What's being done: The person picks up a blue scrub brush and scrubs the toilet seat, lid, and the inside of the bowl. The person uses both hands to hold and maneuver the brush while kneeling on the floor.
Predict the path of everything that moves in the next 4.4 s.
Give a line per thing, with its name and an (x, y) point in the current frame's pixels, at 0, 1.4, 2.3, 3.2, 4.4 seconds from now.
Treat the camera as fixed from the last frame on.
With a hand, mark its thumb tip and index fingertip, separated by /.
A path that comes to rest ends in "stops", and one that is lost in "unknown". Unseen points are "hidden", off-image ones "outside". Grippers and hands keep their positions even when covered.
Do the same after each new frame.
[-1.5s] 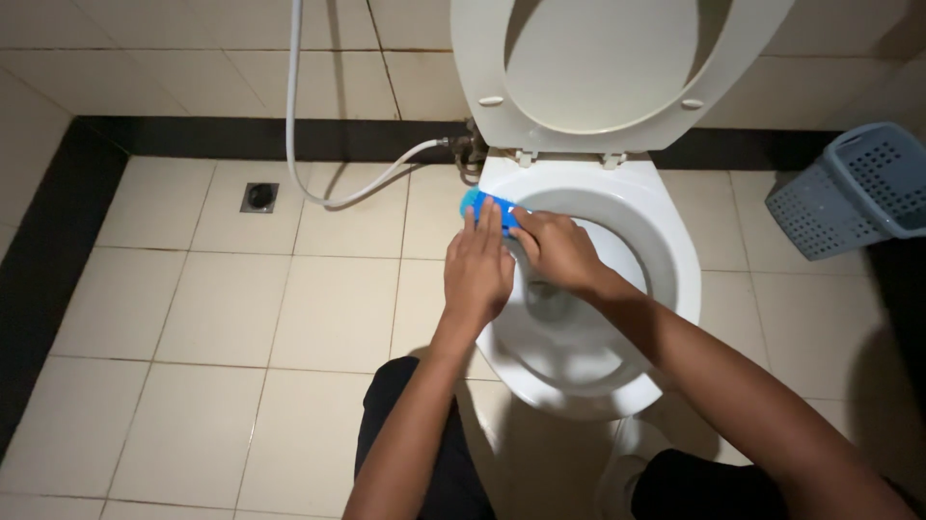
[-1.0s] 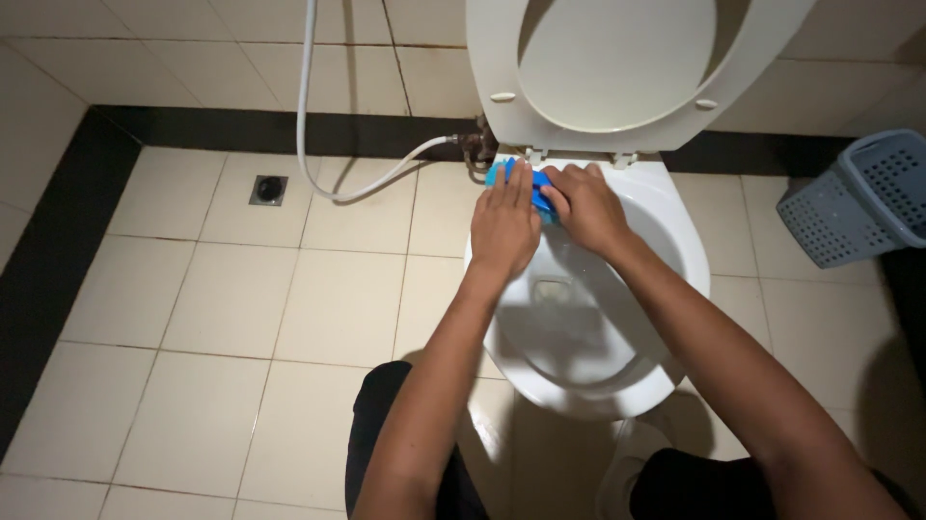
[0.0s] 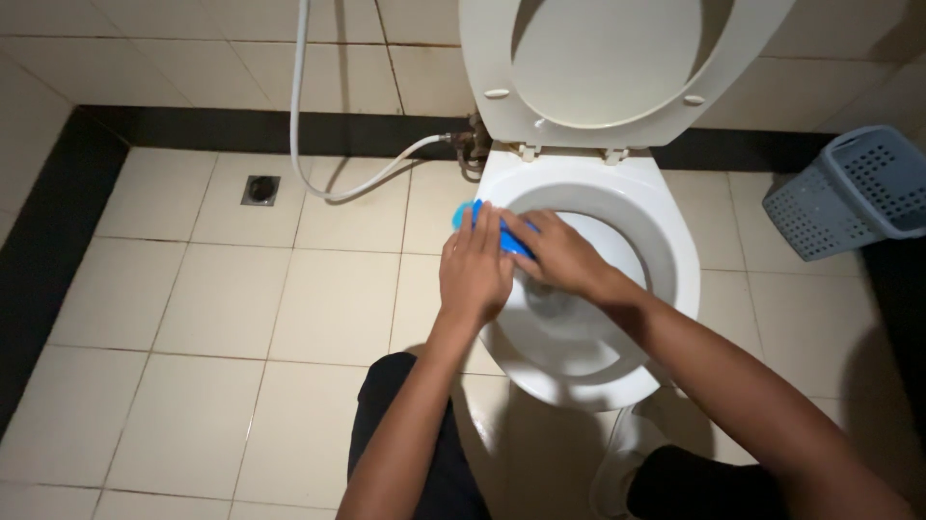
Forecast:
blue scrub brush: (496, 231) (494, 256) (495, 261) (493, 245) (495, 219)
left hand: (504, 256)/(491, 211) (506, 284)/(488, 242) (501, 285)/(484, 246) (504, 269)/(484, 228) (504, 242)/(490, 200)
right hand: (515, 258)/(503, 213) (513, 289)/(497, 243) (515, 294)/(498, 253) (509, 276)/(493, 235) (511, 249)/(499, 207)

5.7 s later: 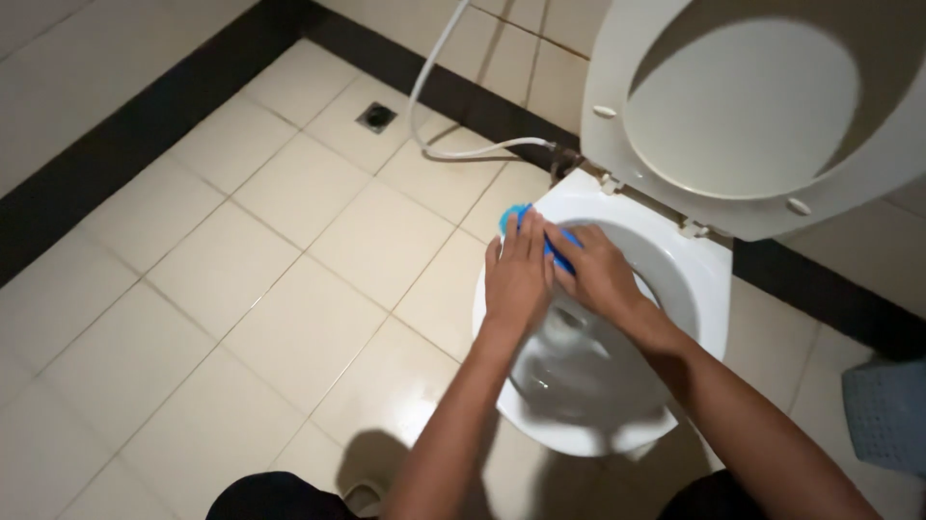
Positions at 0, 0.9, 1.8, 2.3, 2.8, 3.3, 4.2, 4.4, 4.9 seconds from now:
blue scrub brush: (540, 238) (517, 264) (513, 261) (523, 239) (514, 328) (515, 259) (510, 329) (509, 325) (504, 317)
left hand: (549, 256)/(537, 217) (529, 279)/(507, 242) (521, 280)/(504, 241) (526, 253)/(513, 215) (528, 338)/(502, 304) (521, 272)/(502, 237) (523, 345)/(500, 309) (519, 338)/(495, 303) (518, 338)/(491, 300)
right hand: (553, 263)/(545, 225) (537, 288)/(520, 253) (527, 285)/(513, 252) (537, 263)/(522, 226) (537, 357)/(515, 319) (533, 284)/(513, 248) (534, 352)/(512, 317) (534, 353)/(507, 313) (526, 342)/(500, 308)

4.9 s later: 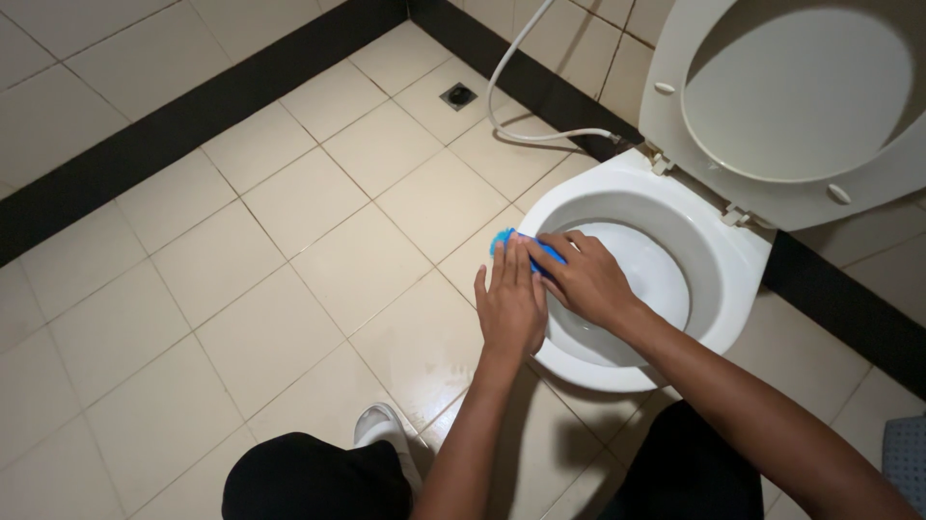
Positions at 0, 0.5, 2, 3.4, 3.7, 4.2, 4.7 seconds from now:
blue scrub brush: (528, 253) (528, 250) (538, 232) (534, 256) (537, 283) (539, 246) (537, 295)
left hand: (537, 276)/(519, 239) (534, 279)/(519, 243) (547, 250)/(530, 214) (513, 280)/(525, 235) (504, 308)/(523, 264) (500, 263)/(526, 228) (487, 319)/(522, 282)
right hand: (543, 279)/(525, 240) (540, 277)/(525, 240) (553, 255)/(538, 217) (548, 281)/(529, 241) (550, 309)/(532, 272) (549, 271)/(530, 233) (548, 321)/(526, 284)

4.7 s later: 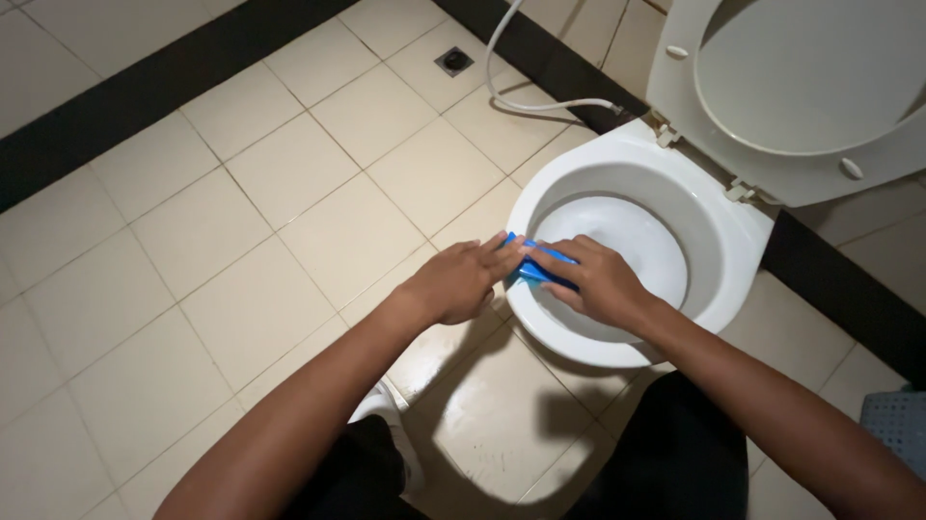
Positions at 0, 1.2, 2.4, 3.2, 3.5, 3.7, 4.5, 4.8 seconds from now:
blue scrub brush: (537, 261) (532, 221) (537, 216) (533, 196) (549, 159) (581, 136) (678, 164) (732, 212)
left hand: (484, 287)/(520, 249) (491, 238)/(520, 209) (492, 236)/(520, 199) (494, 223)/(521, 182) (512, 186)/(541, 148) (543, 164)/(574, 120) (645, 178)/(675, 142) (692, 222)/(732, 190)
right hand: (548, 289)/(526, 250) (545, 248)/(531, 211) (546, 243)/(533, 206) (541, 223)/(527, 183) (555, 189)/(546, 147) (582, 166)/(580, 123) (670, 189)/(686, 143) (723, 240)/(745, 194)

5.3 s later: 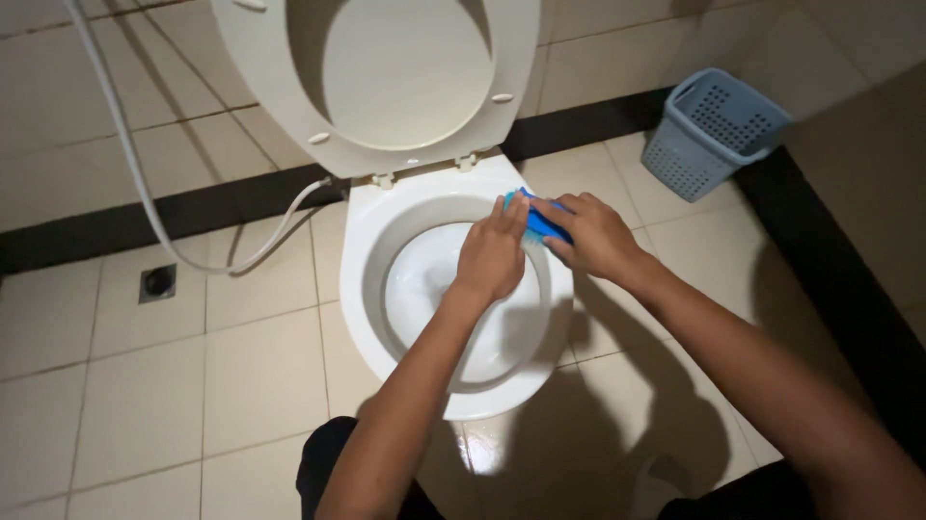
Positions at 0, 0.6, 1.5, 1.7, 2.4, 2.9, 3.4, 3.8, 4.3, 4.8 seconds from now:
blue scrub brush: (538, 217) (530, 190) (555, 247) (537, 226) (517, 198) (565, 264) (573, 274) (574, 280) (569, 292) (569, 277)
left hand: (515, 246)/(523, 198) (510, 207)/(518, 167) (532, 276)/(546, 227) (515, 255)/(526, 208) (497, 226)/(508, 177) (538, 290)/(554, 243) (545, 301)/(562, 252) (549, 306)/(564, 256) (556, 320)/(556, 273) (553, 303)/(556, 257)
right hand: (549, 243)/(532, 201) (535, 214)/(526, 166) (561, 278)/(556, 231) (543, 257)/(536, 208) (523, 231)/(516, 179) (569, 294)/(566, 241) (582, 303)/(576, 254) (585, 310)/(578, 261) (580, 328)/(570, 274) (582, 311)/(574, 265)

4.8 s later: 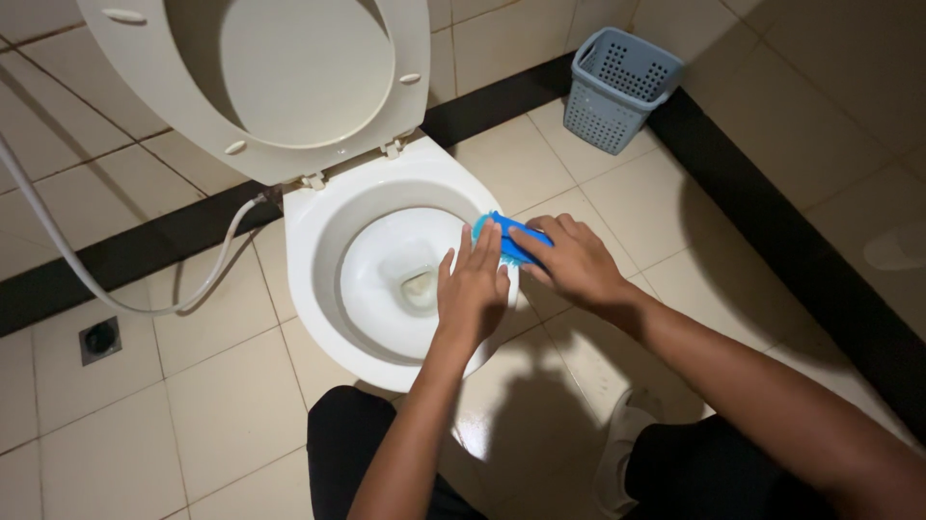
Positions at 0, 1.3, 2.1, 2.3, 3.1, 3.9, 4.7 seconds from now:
blue scrub brush: (511, 241) (487, 201) (496, 236) (503, 218) (513, 240) (481, 189) (511, 219)
left hand: (502, 269)/(495, 225) (481, 232)/(474, 183) (486, 275)/(481, 222) (493, 247)/(489, 197) (498, 273)/(498, 222) (473, 213)/(471, 166) (500, 247)/(502, 197)
right hand: (529, 270)/(512, 228) (497, 225)/(483, 187) (511, 264)/(491, 222) (513, 242)/(501, 198) (526, 263)/(513, 221) (493, 215)/(480, 167) (521, 250)/(511, 199)

